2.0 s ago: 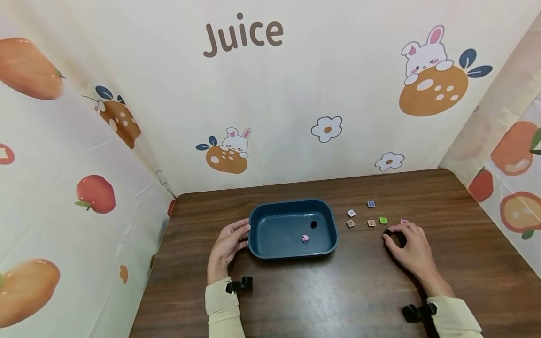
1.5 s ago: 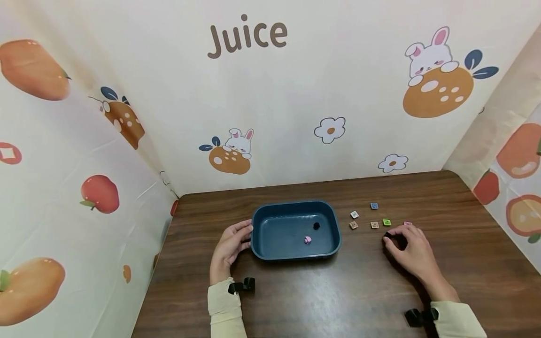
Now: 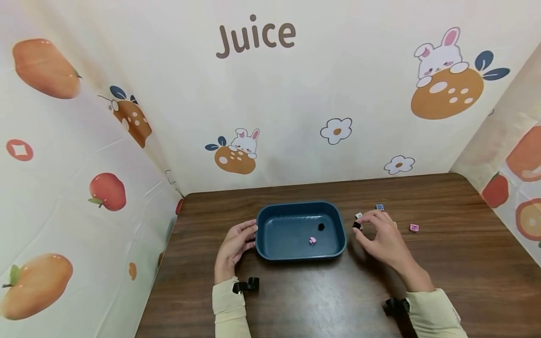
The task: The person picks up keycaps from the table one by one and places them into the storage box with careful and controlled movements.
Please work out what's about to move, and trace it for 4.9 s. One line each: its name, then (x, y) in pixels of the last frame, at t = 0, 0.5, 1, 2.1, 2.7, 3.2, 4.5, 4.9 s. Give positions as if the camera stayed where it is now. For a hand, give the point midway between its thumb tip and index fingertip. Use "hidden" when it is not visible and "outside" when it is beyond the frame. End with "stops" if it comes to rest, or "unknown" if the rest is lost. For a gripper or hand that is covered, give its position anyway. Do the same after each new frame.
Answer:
black keycap: (357, 225) (342, 226) (332, 228) (328, 229) (323, 230) (321, 232) (326, 237) (326, 237)
right hand: (358, 230) (343, 231) (333, 232) (329, 233) (323, 234) (321, 237) (341, 227) (358, 225)

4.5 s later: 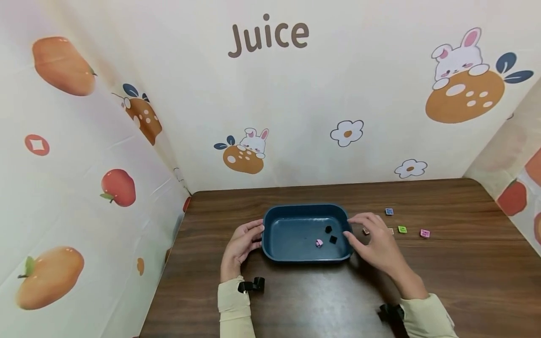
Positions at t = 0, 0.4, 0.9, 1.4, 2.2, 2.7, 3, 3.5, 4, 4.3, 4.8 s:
right hand: (349, 231) (367, 229) (382, 231) (393, 230) (405, 233) (414, 232) (425, 231) (438, 233) (436, 235) (435, 237) (431, 239)

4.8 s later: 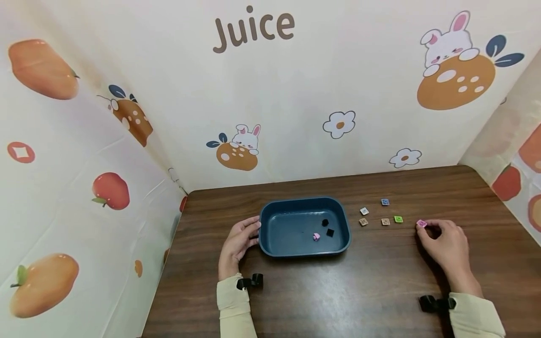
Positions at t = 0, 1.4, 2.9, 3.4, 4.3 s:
pink keycap: (421, 223) (401, 222) (383, 220) (379, 221) (372, 222)
right hand: (426, 228) (405, 226) (386, 225) (383, 225) (375, 226)

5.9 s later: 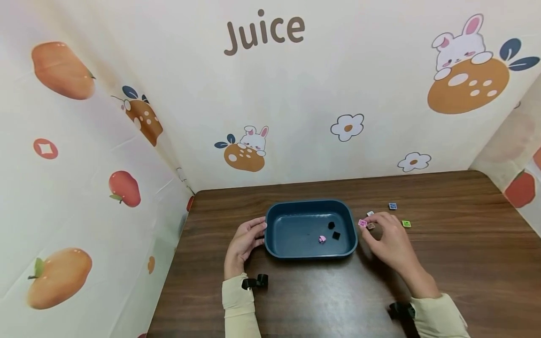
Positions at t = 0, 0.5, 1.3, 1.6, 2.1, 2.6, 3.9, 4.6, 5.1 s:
pink keycap: (363, 223) (355, 224) (349, 225) (346, 225) (342, 226) (336, 227) (319, 234) stops
right hand: (365, 229) (358, 230) (352, 230) (349, 231) (344, 231) (338, 232) (345, 229) (378, 224) (388, 227)

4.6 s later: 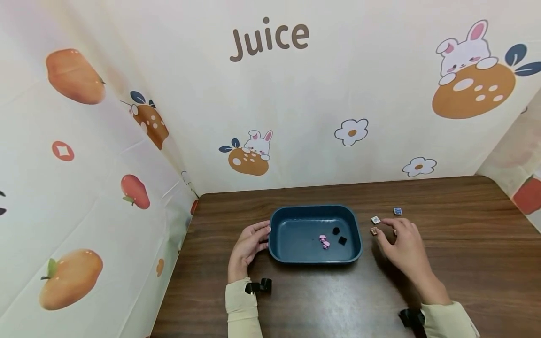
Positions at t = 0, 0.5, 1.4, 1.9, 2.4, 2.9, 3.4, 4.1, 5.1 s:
right hand: (383, 229) (392, 232) (400, 234) (401, 234) (401, 235) (401, 237) (401, 238) (400, 238) (395, 237)

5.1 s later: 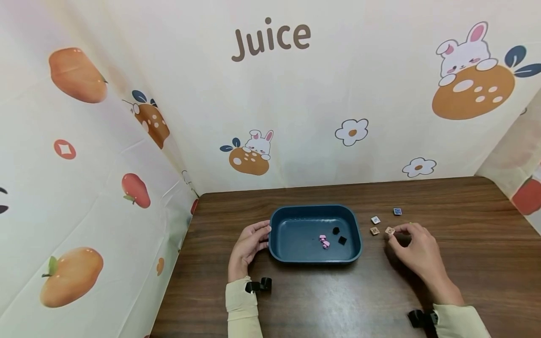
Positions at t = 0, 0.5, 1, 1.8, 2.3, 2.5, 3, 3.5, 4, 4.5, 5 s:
tan keycap: (390, 231) (387, 231) (386, 231) (377, 230) (371, 228) (370, 227) (366, 227) (358, 228) (353, 230) (349, 229) (344, 229)
right hand: (395, 237) (393, 238) (393, 237) (383, 236) (376, 234) (374, 234) (371, 234) (364, 234) (357, 237) (353, 236) (348, 236)

